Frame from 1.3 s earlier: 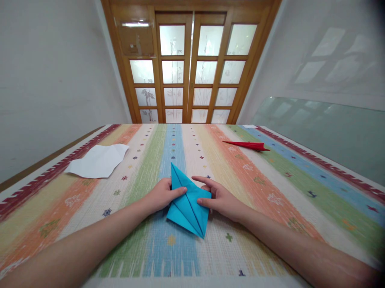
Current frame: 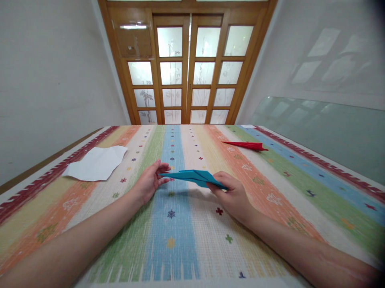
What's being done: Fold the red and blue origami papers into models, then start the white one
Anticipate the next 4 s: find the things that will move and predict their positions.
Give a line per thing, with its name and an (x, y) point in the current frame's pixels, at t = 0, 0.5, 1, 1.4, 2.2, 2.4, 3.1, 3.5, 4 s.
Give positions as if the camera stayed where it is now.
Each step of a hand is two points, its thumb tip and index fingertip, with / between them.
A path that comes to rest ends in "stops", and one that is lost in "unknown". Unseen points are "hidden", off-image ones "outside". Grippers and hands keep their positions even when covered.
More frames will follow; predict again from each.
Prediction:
blue origami paper: (194, 178) (191, 203) (195, 206) (195, 206) (195, 213) stops
left hand: (161, 160)/(166, 166) (182, 192)/(188, 192) (187, 208)/(195, 201) (187, 211)/(194, 193) (189, 218)/(191, 202) (189, 218)/(191, 199) (187, 217)/(195, 202) stops
right hand: (209, 185)/(205, 185) (206, 207)/(193, 205) (203, 190)/(198, 182) (201, 195)/(197, 183) (204, 199)/(195, 184) (200, 205)/(194, 204) (199, 212)/(197, 214) (214, 221)/(218, 226) (224, 222)/(235, 229)

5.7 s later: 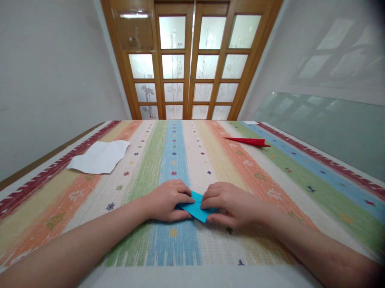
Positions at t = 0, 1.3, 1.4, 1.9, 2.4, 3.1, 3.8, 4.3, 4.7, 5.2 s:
blue origami paper: (196, 206) (191, 205) (191, 205) (196, 202) (201, 200) (204, 202) (194, 194) (195, 194) (194, 193) (197, 194)
left hand: (192, 219)/(195, 206) (181, 204)/(192, 207) (180, 205)/(191, 210) (188, 222)/(200, 216) (196, 240)/(210, 214) (197, 226)/(208, 211) (190, 199)/(198, 199) (189, 199)/(198, 200) (187, 201)/(196, 202) (188, 203)/(201, 201)

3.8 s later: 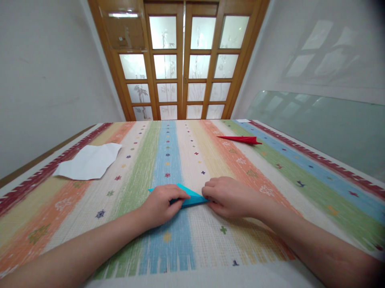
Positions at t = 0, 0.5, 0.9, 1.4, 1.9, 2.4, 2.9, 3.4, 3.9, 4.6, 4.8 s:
blue origami paper: (187, 195) (188, 195) (187, 194) (191, 195) (189, 196) (186, 195) (177, 194) (176, 195) (177, 191) (190, 195) (188, 200)
left hand: (183, 201)/(192, 200) (182, 201)/(191, 201) (180, 203)/(190, 203) (182, 205)/(194, 202) (183, 207)/(194, 203) (185, 213)/(184, 214) (177, 224)/(170, 224) (179, 226)/(175, 229) (179, 216)/(176, 203) (184, 201)/(184, 197) (182, 198)/(182, 195)
right hand: (211, 202)/(212, 203) (212, 196)/(213, 199) (210, 202)/(210, 200) (211, 196)/(211, 201) (200, 206)/(196, 210) (201, 209)/(194, 211) (201, 207)/(194, 209) (198, 207)/(195, 209) (195, 208)/(186, 202) (198, 193)/(194, 187) (196, 197)/(192, 190)

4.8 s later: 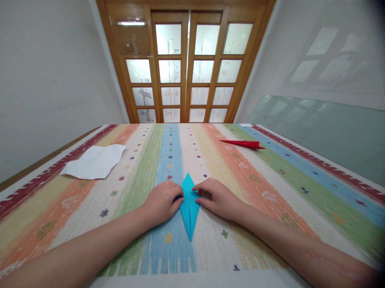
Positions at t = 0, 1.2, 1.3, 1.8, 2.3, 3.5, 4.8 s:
left hand: (183, 201)/(184, 198) (179, 199)/(185, 197) (179, 200)/(186, 202) (186, 211)/(191, 209) (177, 206)/(176, 213) (179, 197)/(181, 196) (186, 198)/(183, 201)
right hand: (198, 200)/(194, 193) (196, 199)/(193, 199) (197, 200)/(193, 202) (200, 206)/(193, 211) (204, 206)/(200, 214) (200, 201)/(195, 195) (196, 211)/(199, 210)

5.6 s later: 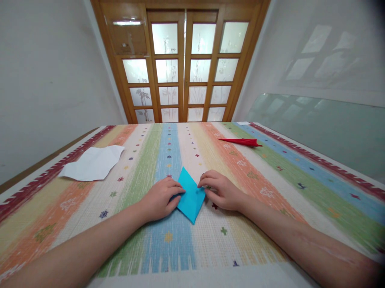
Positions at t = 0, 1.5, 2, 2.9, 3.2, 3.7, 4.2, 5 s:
left hand: (181, 198)/(188, 193) (181, 199)/(187, 185) (177, 185)/(187, 183) (178, 193)/(188, 182) (178, 193)/(188, 183) (179, 193)/(190, 183) (180, 192)/(190, 182) (178, 192)/(177, 190)
right hand: (207, 191)/(198, 190) (202, 193)/(201, 193) (198, 191)/(193, 187) (199, 187)/(198, 189) (199, 187)/(199, 190) (199, 186)/(199, 190) (198, 186)/(200, 190) (210, 181)/(207, 183)

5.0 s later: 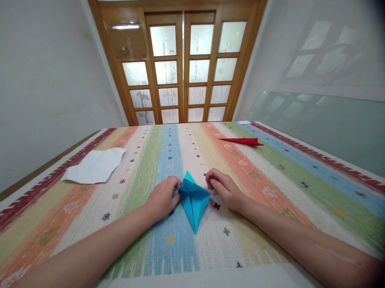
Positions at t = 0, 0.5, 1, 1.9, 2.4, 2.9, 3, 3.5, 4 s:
left hand: (179, 193)/(178, 191) (177, 192)/(180, 193) (182, 196)/(186, 195) (183, 196)/(187, 194) (193, 208)/(200, 202) (189, 203)/(197, 195) (188, 201)/(197, 193) (182, 196)/(191, 186) (190, 210)/(191, 200)
right hand: (211, 182)/(208, 184) (208, 201)/(200, 195) (202, 201)/(199, 194) (206, 202)/(201, 192) (204, 201)/(194, 190) (200, 195)/(192, 184) (199, 195)/(192, 180) (196, 197)/(193, 174) (198, 194)/(194, 178)

